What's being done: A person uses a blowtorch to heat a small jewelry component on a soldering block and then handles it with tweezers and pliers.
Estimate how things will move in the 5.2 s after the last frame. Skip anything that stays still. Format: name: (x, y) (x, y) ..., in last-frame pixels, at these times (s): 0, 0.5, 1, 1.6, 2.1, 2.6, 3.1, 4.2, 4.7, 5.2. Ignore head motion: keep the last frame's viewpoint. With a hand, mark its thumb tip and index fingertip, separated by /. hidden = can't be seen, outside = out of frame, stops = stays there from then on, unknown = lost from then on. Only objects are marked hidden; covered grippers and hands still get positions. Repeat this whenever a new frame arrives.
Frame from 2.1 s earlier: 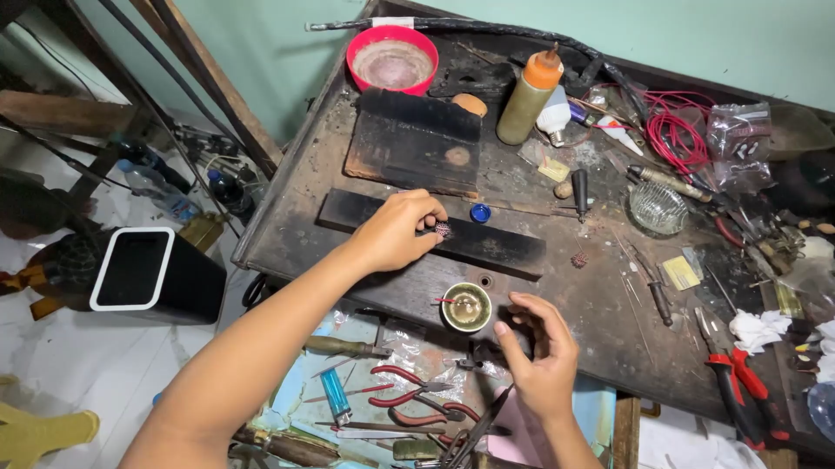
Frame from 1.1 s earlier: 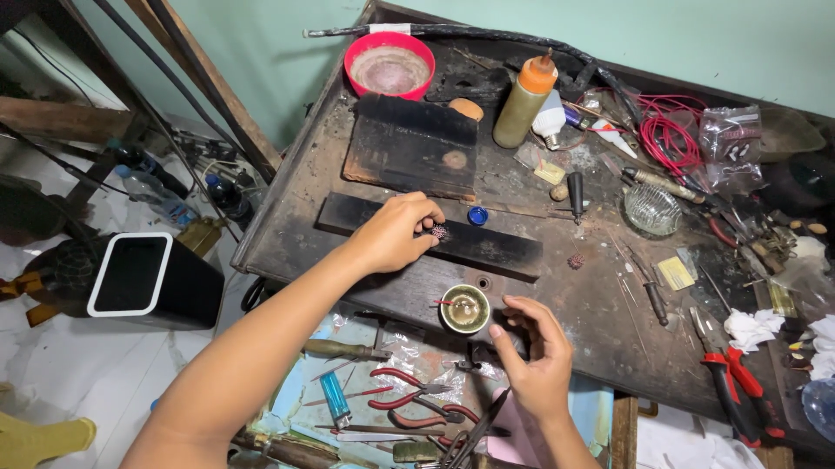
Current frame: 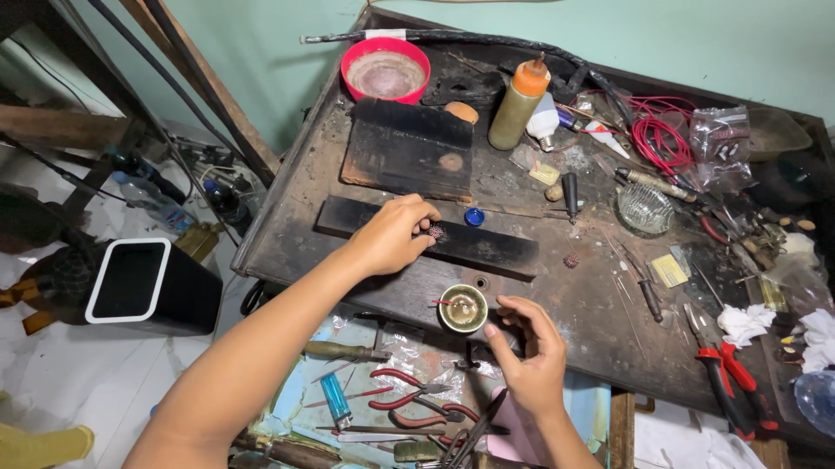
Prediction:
metal blowtorch with hose: hidden hidden hidden hidden hidden hidden (81, 172) (439, 298) (453, 304) (459, 302)
blue-lined wooden tool drawer: (424, 401) (424, 401) (424, 401) (429, 389) (437, 365) (446, 365) stops
left hand: (431, 240)/(438, 220) (427, 361)/(427, 319) outside/(393, 461) (416, 458)/(412, 422) (397, 398)/(401, 369) (268, 185)/(276, 188) (111, 213)/(129, 210) unknown
right hand: (489, 326)/(498, 303) (483, 340)/(485, 323) (529, 343)/(472, 357) (522, 400)/(480, 425) (375, 392)/(380, 411) (360, 372)/(373, 387) (358, 384)/(369, 397) (440, 377)/(417, 365) (450, 375)/(425, 369) (455, 377)/(430, 369)

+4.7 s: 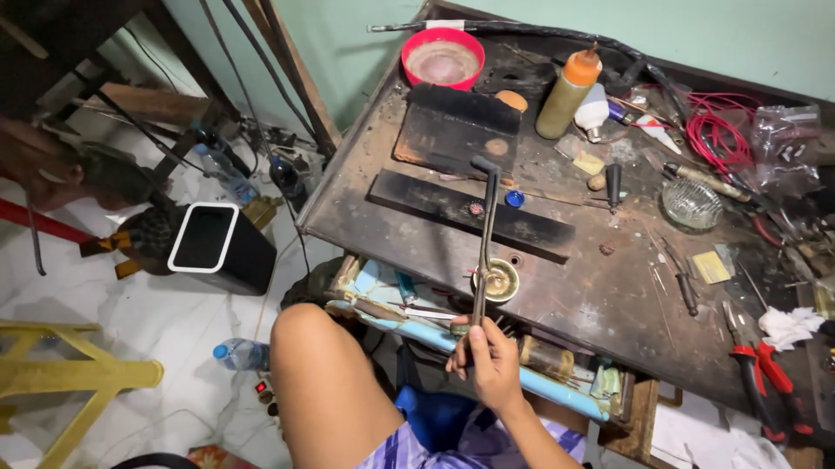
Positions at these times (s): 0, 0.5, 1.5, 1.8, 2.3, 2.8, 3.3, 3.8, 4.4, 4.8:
metal blowtorch with hose: (483, 267) (489, 266) (492, 322) (487, 325) (485, 326) (470, 314) (422, 282) (437, 297) (430, 301) (406, 288)
teal lighter: (403, 285) (403, 285) (421, 284) (462, 281) (478, 280) (453, 285) (428, 290) (401, 295) stops
right hand: (474, 328)/(452, 322) (479, 330)/(457, 323) (466, 385)/(499, 337) (458, 392)/(495, 342) (451, 392)/(496, 340) (439, 373)/(487, 322) (425, 378)/(456, 310) (557, 340)/(551, 323) stops

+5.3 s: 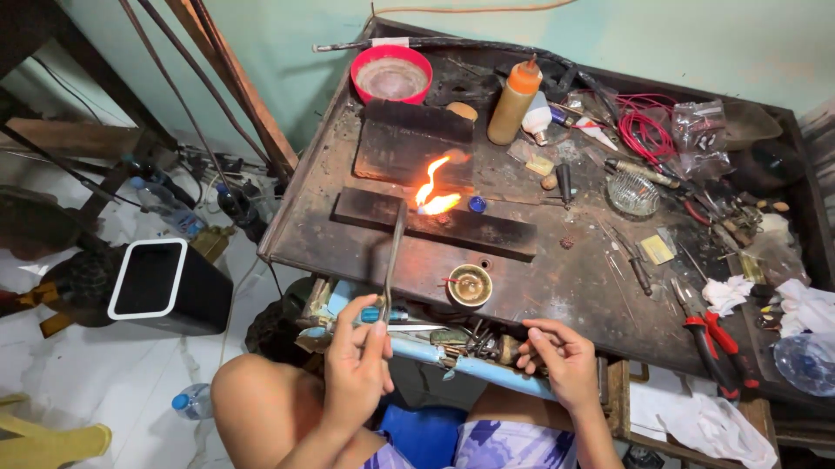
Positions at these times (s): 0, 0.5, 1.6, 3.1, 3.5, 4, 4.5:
metal blowtorch with hose: (386, 297) (395, 294) (409, 308) (400, 298) (390, 313) (399, 296) (399, 318)
left hand: (379, 326)/(378, 298) (386, 320)/(386, 295) (397, 335)/(401, 309) (390, 324)/(391, 296) (381, 340)/(383, 313) (389, 323)/(391, 295) (390, 346)/(393, 318)

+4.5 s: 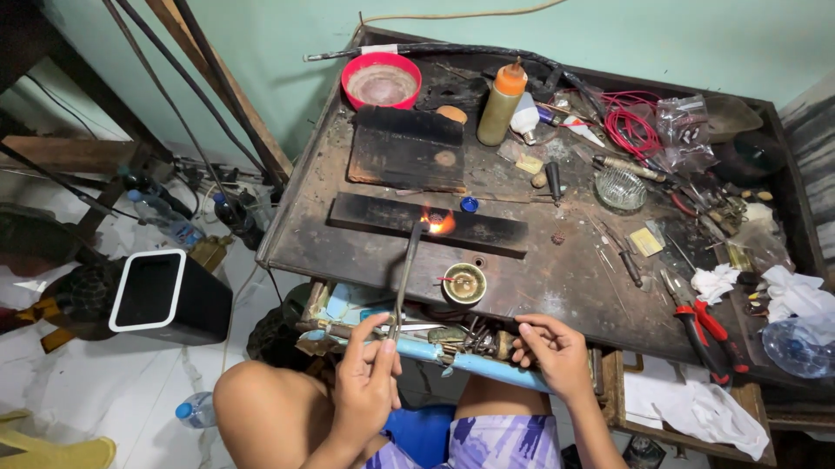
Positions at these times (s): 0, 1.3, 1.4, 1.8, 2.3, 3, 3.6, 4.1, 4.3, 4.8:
metal blowtorch with hose: (397, 315) (385, 307) (388, 313) (409, 314) (389, 300) (400, 313) (406, 297) (409, 314) (404, 314) (370, 296)
left hand: (389, 343)/(391, 316) (378, 334)/(376, 309) (380, 341)/(379, 315) (401, 343)/(403, 316) (382, 328)/(381, 302) (390, 342)/(392, 315) (396, 327)/(400, 300) (402, 344)/(405, 317) (396, 345)/(397, 318) (365, 322)/(361, 296)

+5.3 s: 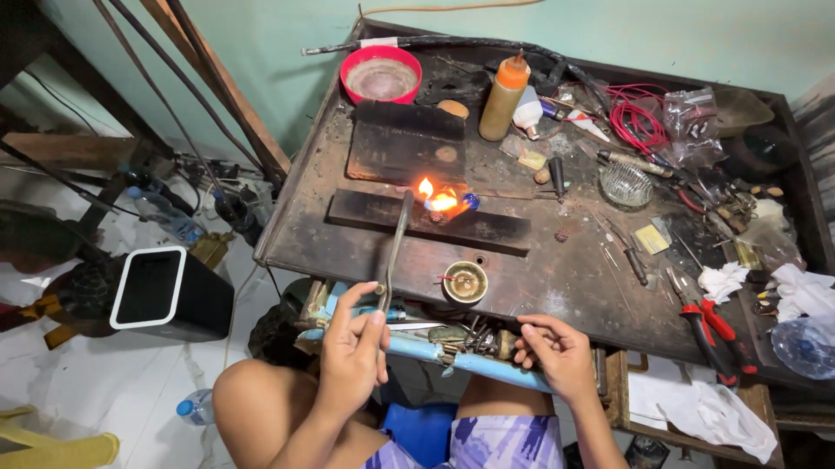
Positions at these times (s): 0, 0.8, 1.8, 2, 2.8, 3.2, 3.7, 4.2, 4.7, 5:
metal blowtorch with hose: (386, 287) (408, 308) (372, 290) (374, 285) (387, 283) (386, 279) (390, 281) (391, 312) stops
left hand: (378, 314)/(379, 288) (396, 335)/(401, 308) (366, 317)/(363, 291) (368, 314)/(366, 286) (375, 312)/(380, 282) (374, 307)/(379, 280) (378, 309)/(386, 282) (382, 345)/(383, 314) (386, 346)/(387, 317) (388, 347)/(390, 317)

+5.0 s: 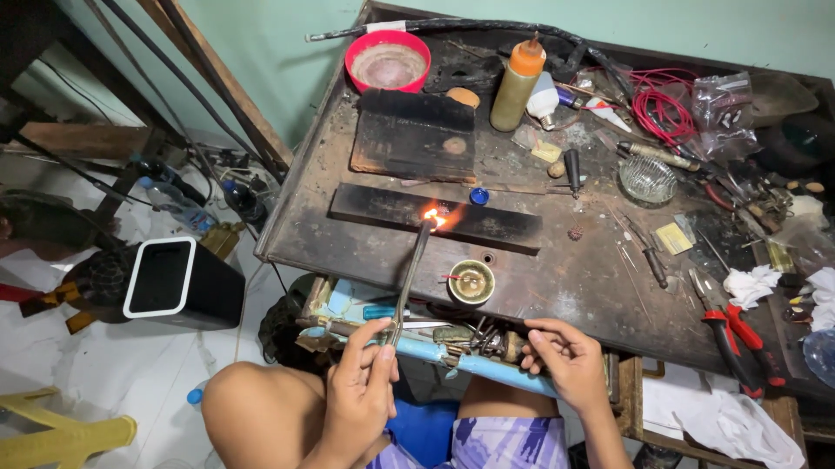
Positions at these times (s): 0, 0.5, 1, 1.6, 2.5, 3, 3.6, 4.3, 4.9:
metal blowtorch with hose: (397, 315) (412, 320) (429, 316) (347, 267) (444, 317) (408, 296) (359, 293) (445, 321) (348, 278)
left hand: (387, 352)/(390, 319) (398, 359)/(404, 328) (411, 351)/(425, 320) (339, 286)/(341, 259) (423, 365)/(439, 334) (396, 322)/(404, 294) (354, 324)/(350, 298) (424, 362)/(443, 334) (341, 303)/(338, 277)

